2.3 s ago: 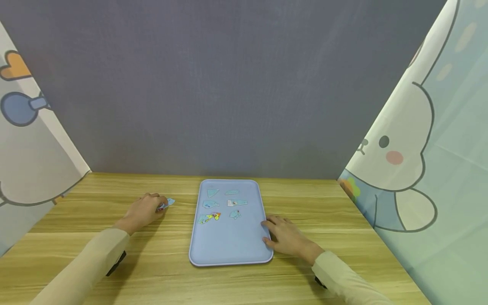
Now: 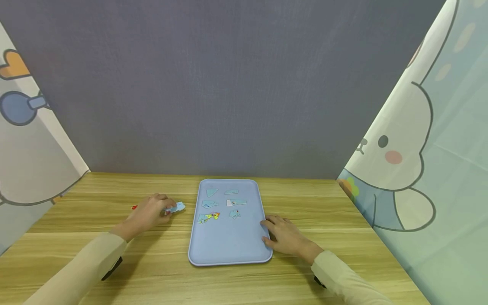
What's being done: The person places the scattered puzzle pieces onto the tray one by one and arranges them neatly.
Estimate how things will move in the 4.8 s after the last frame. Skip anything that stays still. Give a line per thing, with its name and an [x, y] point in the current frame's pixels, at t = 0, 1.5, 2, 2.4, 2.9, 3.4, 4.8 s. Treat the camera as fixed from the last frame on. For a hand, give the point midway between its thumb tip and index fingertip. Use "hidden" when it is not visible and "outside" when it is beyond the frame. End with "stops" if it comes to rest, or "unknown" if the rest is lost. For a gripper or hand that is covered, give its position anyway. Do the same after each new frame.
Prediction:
light blue puzzle piece with red tip: [177, 208] [205, 227] [210, 231] stops
left hand: [167, 215] [197, 235] [200, 239] [202, 240] [201, 240] [191, 232] [146, 216]

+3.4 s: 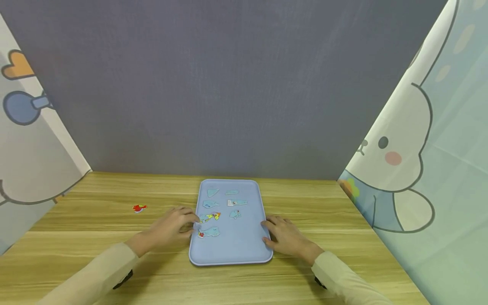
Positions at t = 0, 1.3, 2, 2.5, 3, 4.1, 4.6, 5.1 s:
red puzzle piece: [140, 208] hidden [139, 208] [139, 208] [139, 208] [140, 210] [149, 210] [159, 211]
left hand: [192, 232] [147, 215] [137, 213] [135, 214] [135, 213] [136, 214] [146, 215] [157, 216]

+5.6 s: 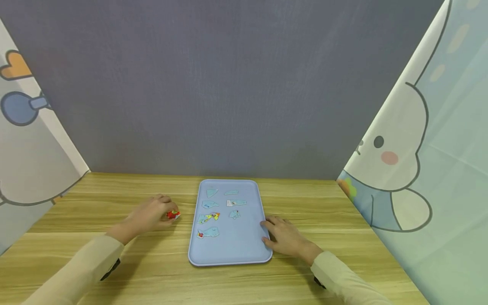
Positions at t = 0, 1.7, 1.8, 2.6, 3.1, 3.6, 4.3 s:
red puzzle piece: [173, 215] [216, 227] [218, 228] [233, 227] [236, 229] stops
left hand: [171, 221] [215, 235] [217, 235] [233, 235] [236, 236] [237, 237] [231, 235]

